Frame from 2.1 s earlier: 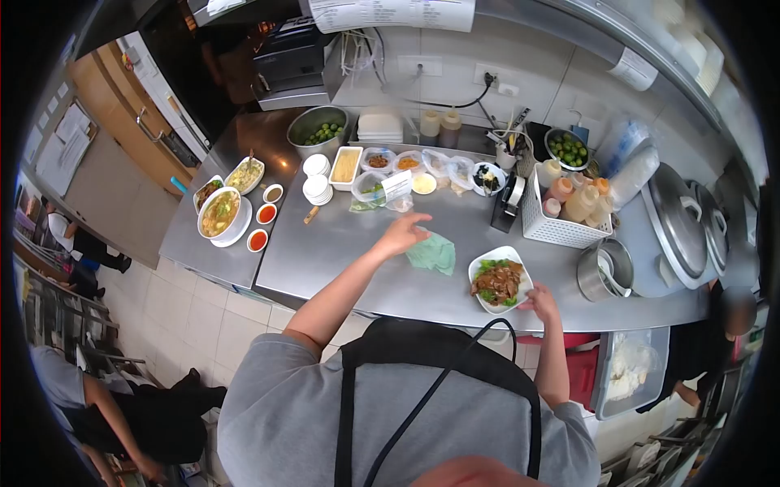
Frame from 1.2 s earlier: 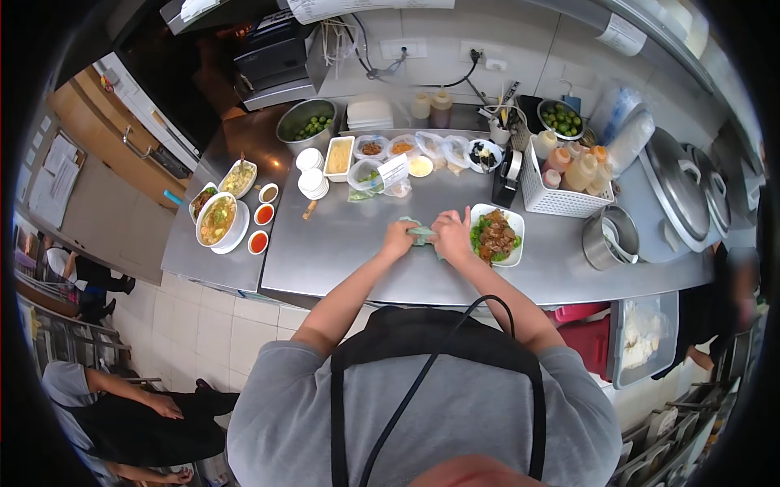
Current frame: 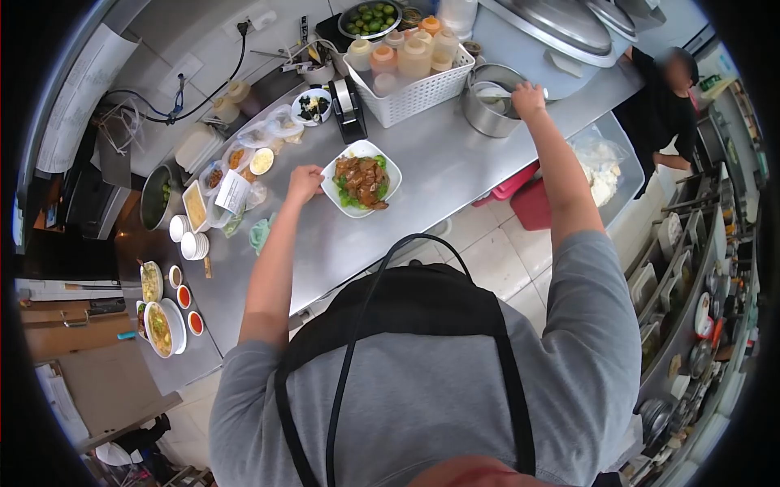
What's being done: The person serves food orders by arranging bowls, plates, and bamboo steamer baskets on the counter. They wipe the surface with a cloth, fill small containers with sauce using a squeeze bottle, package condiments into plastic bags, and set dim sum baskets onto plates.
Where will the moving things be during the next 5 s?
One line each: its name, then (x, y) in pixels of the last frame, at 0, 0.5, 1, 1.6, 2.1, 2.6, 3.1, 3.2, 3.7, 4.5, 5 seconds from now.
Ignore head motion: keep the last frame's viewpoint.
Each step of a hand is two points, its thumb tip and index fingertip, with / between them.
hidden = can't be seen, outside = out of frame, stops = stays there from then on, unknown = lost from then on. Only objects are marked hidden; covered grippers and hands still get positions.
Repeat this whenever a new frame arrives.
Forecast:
white square dish of beef and broccoli: (361, 179) (343, 188) (352, 184) (367, 179) stops
metal spoon: (507, 95) (504, 99) (392, 157) (369, 160) (369, 162) (409, 162) (497, 107) (497, 105) hidden hidden hidden
left hand: (322, 177)/(324, 174) (331, 222)/(328, 223) (338, 212)/(344, 209) (348, 214)/(355, 210) (349, 217)/(356, 209) (341, 223)/(347, 215) (303, 235)/(308, 218) (301, 238)/(306, 219) (285, 242)/(293, 230) (290, 239)/(299, 229) (287, 234)/(296, 226)
right hand: (519, 100)/(519, 100) (519, 82)/(523, 82) (434, 185)/(427, 175) (403, 186)/(396, 174) (412, 185)/(399, 173) (423, 174)/(411, 163) (519, 99)/(521, 91) (513, 98)/(516, 89) (513, 353)/(463, 272) (616, 438)/(601, 404) (668, 398)/(654, 345)

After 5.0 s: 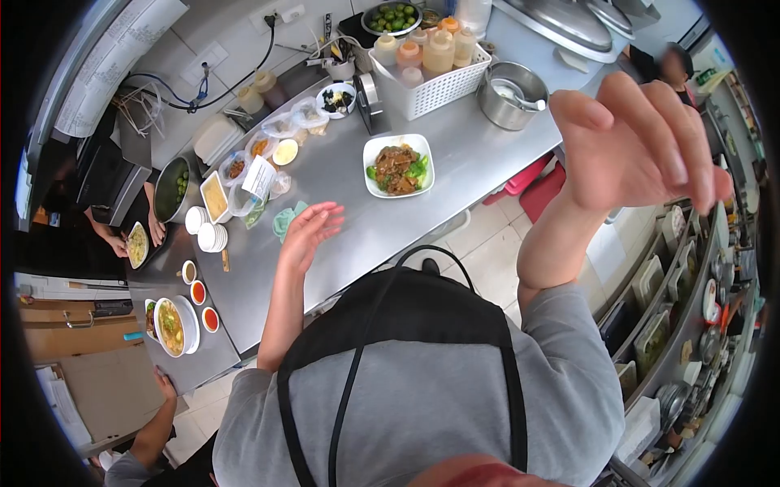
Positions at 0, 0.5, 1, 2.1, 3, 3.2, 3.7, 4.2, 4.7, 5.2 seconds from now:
green cleaning cloth: (286, 220) (286, 220) (286, 220) (286, 220) (286, 220) (286, 220) (323, 224) (320, 267) (350, 210) (502, 146)
left hand: (325, 212)/(333, 205) (320, 212)/(330, 204) (321, 212)/(331, 205) (330, 215)/(337, 207) (353, 205)/(357, 199) (311, 218)/(305, 204) (323, 239)/(321, 229) (309, 270)/(302, 255) (314, 260)/(306, 243) (361, 194)/(354, 183)

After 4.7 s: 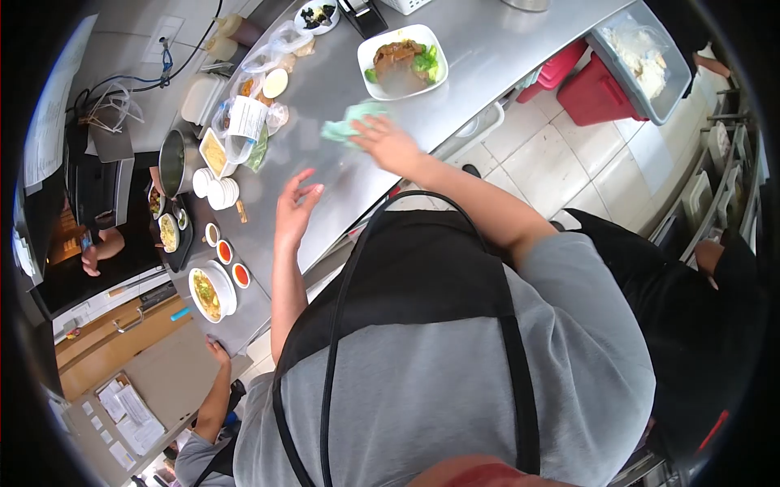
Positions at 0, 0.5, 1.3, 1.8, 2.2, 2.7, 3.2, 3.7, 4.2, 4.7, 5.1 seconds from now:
green cleaning cloth: (353, 123) (520, 11) (407, 13) (407, 13) (407, 13) (407, 13) (407, 13) (407, 13) (407, 13) (409, 30) (442, 38)
white square dish of beef and broccoli: (402, 62) (402, 62) (401, 65) (405, 64) (403, 63) (384, 69) (385, 70) (384, 71) (383, 73) (376, 77) (362, 97)
left hand: (318, 188)/(308, 172) (363, 102)/(354, 93) (359, 58)/(363, 48) (359, 60)/(364, 51) (360, 61)/(363, 53) (344, 63)/(342, 57) (343, 62)/(351, 48) (342, 65)/(349, 51) (337, 77)/(339, 65) (336, 92)/(332, 83) (348, 128)/(348, 118)
right hand: (372, 150)/(354, 136) (551, 20)/(556, 20) (379, 34)/(374, 34) (429, 17)/(422, 18) (425, 27)/(417, 26) (406, 12)/(396, 13) (404, 26)/(395, 34) (425, 30)/(414, 36) (433, 54)/(422, 52) (445, 72)/(437, 74) (437, 45)/(434, 23)

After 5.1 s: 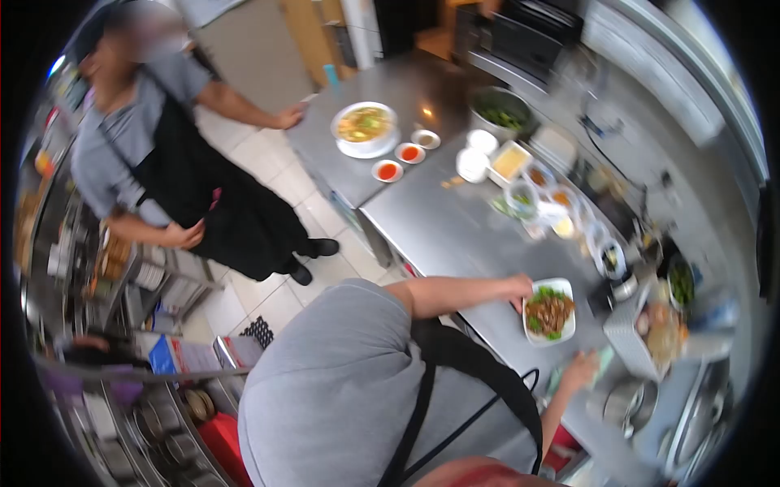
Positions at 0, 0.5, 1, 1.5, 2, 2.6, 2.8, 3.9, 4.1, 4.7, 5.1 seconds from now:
green cleaning cloth: (587, 369) (540, 273) (442, 268) (573, 398) (560, 384) (498, 348) (562, 337) (559, 321) (481, 261) (514, 314) (528, 317)
white square dish of beef and broccoli: (548, 312) (416, 239) (426, 220) (472, 262) (523, 307) (537, 305) (525, 319) (436, 248) (439, 240) (450, 236) (450, 237)
left hand: (526, 300)/(532, 298) (384, 235)/(393, 230) (389, 215)/(400, 209) (440, 251)/(451, 248) (492, 290)/(504, 286) (511, 299)/(524, 292) (497, 306)/(511, 302) (399, 246)/(411, 241) (399, 231)/(412, 227) (414, 207)/(426, 210) (416, 133)/(416, 135)
right hand: (579, 355)/(595, 351) (512, 277)/(534, 264) (430, 262)/(439, 244) (576, 390)/(592, 389) (581, 394)/(581, 384) (548, 344)/(543, 328) (568, 344)/(566, 328) (545, 303)/(574, 307) (461, 260)/(481, 248) (533, 283)/(543, 289) (492, 255)/(497, 257)

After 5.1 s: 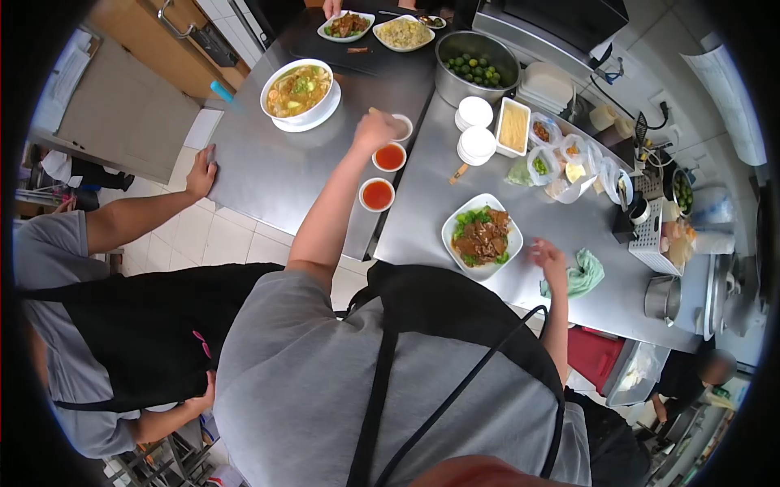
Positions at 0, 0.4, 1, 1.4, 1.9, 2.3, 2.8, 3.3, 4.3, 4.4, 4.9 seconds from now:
white square dish of beef and broccoli: (481, 236) (481, 236) (327, 166) (310, 174) (433, 8) stops
left hand: (400, 133)/(398, 135) (449, 232)/(462, 220) (301, 194)/(304, 184) (286, 190)/(272, 184) (517, 249)/(522, 231) (658, 125)/(667, 92) (720, 163)/(723, 140) (739, 158)/(735, 149) (729, 154)/(730, 147) (730, 153)/(731, 148) (716, 127)/(716, 122)
right hand: (539, 244)/(538, 238) (525, 240)/(511, 238) (518, 235)/(518, 224) (626, 214)/(632, 204) unknown

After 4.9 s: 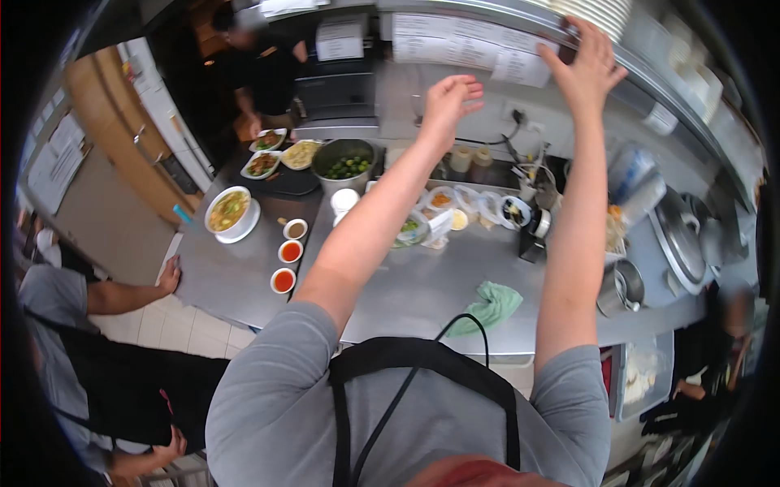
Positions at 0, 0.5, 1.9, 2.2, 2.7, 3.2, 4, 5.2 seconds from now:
white paper order ticket: (340, 47) (341, 44) (504, 198) (540, 189) (549, 185) (673, 169) (552, 93) (467, 169)
white paper order ticket: (339, 32) (338, 31) (284, 226) (267, 234) (198, 255) hidden hidden hidden
left hand: (463, 83)/(471, 79) (320, 45)/(299, 37) (299, 222)/(307, 213) (276, 226)/(281, 216) (284, 227)/(292, 222) (343, 241)/(351, 242) (346, 253)/(355, 255) (349, 242)/(361, 233)
right hand: (540, 47)/(570, 19) (541, 42)/(593, 17) (517, 220)/(516, 203) (546, 213)/(555, 192) (559, 209)/(568, 189) (672, 175)/(677, 168) (568, 105)/(567, 101) (494, 191)/(484, 170)

